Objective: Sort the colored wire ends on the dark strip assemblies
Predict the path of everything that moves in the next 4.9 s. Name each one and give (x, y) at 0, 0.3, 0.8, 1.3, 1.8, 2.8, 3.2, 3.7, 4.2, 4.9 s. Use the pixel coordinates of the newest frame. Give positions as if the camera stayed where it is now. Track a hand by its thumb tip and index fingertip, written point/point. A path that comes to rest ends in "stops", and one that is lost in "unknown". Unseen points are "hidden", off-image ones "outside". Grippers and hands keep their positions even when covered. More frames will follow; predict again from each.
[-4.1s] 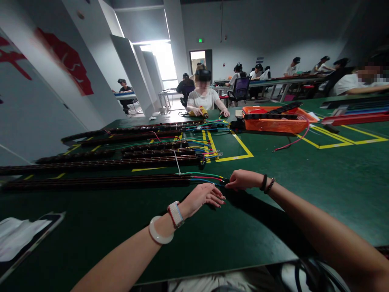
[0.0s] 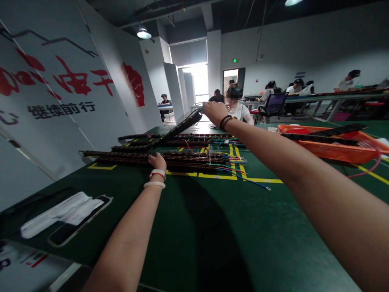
dark strip assembly with colored wire ends: (159, 142) (155, 143) (149, 128) (144, 152) (153, 182) (157, 188) (154, 187) (152, 186) stops
right hand: (201, 112)/(204, 109) (186, 119)/(189, 116) (202, 146)/(206, 144) (209, 171)/(211, 170) (215, 184)/(218, 182) (226, 207)/(234, 213) (230, 206)/(234, 208) (234, 212)/(231, 207) (245, 223)/(238, 213) (244, 226)/(244, 224)

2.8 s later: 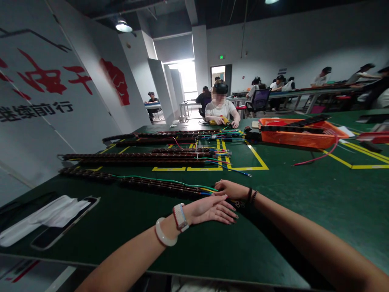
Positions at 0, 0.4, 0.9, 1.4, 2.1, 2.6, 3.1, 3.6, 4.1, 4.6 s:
dark strip assembly with colored wire ends: (145, 183) (142, 181) (140, 181) stops
left hand: (227, 196)/(235, 211) (221, 193)/(225, 193) (215, 191)/(219, 191) (219, 191)/(224, 192) stops
right hand: (212, 194)/(219, 199) (216, 193)/(220, 195) (219, 197)/(216, 194) (227, 205)/(221, 197) (228, 209)/(227, 207) (234, 186)/(233, 187) (235, 198)/(247, 205) (237, 191)/(247, 198) (234, 189)/(243, 192) (231, 211)/(239, 203)

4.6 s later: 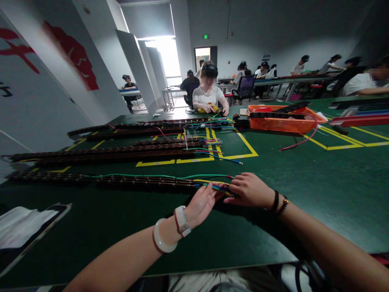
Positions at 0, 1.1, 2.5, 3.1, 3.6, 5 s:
left hand: (214, 183)/(219, 182) (212, 182)/(219, 187) (228, 192)/(231, 206) (228, 192)/(231, 206) (209, 179)/(218, 182) (212, 181)/(216, 180)
right hand: (226, 200)/(232, 192) (226, 183)/(235, 185) (223, 189)/(237, 194) (209, 189)/(214, 182) (210, 182)/(215, 183) (232, 204)/(235, 202)

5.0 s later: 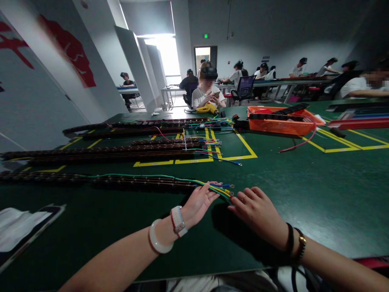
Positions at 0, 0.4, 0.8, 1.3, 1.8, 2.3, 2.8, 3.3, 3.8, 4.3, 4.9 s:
left hand: (211, 183)/(215, 182) (210, 182)/(215, 183) (208, 179)/(217, 183) (210, 181)/(215, 181) (210, 180)/(215, 181) (210, 181)/(216, 182) (211, 181)/(217, 182) (211, 182)/(218, 182) (212, 183)/(220, 190) (211, 183)/(217, 189) (224, 190)/(227, 211)
right hand: (231, 207)/(234, 205) (236, 203)/(231, 201) (235, 185)/(235, 186) (224, 174)/(223, 173) (230, 202)/(237, 195) (228, 179)/(234, 182) (228, 181)/(236, 185) (226, 189)/(234, 191) (224, 190)/(231, 193) (223, 207)/(229, 197) (224, 192)/(232, 195)

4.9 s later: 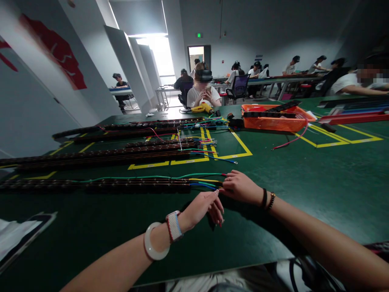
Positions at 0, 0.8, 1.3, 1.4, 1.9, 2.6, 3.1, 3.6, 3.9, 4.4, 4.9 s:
left hand: (219, 189)/(223, 209) (222, 191)/(223, 211) (221, 191)/(224, 212) (221, 191)/(223, 212) (208, 181)/(219, 186) (206, 183)/(208, 182) (207, 182)/(210, 182) stops
right hand: (220, 191)/(228, 193) (218, 181)/(220, 176) (205, 191)/(207, 182) (204, 190)/(210, 185) (206, 182)/(213, 184) (208, 190)/(205, 185) (213, 208)/(208, 188) (230, 207)/(235, 205) (228, 207)/(233, 210) (228, 171)/(235, 172) (223, 172)/(231, 175)

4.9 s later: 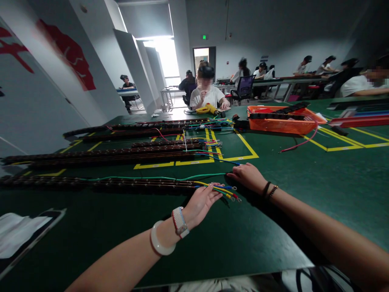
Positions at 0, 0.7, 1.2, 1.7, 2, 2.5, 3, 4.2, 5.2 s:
left hand: (214, 185)/(219, 184) (215, 184)/(219, 184) (215, 185)/(220, 184) (215, 185)/(218, 184) (215, 185)/(219, 184) (215, 185)/(223, 191) (215, 185)/(224, 192) (228, 196)/(231, 211) (229, 197)/(232, 214)
right hand: (228, 175)/(237, 177) (232, 195)/(241, 202) (229, 179)/(237, 185) (229, 179)/(240, 185) (227, 202)/(238, 199) (228, 185)/(236, 189) (227, 187)/(236, 191) (225, 197)/(232, 199) (211, 193)/(210, 180)

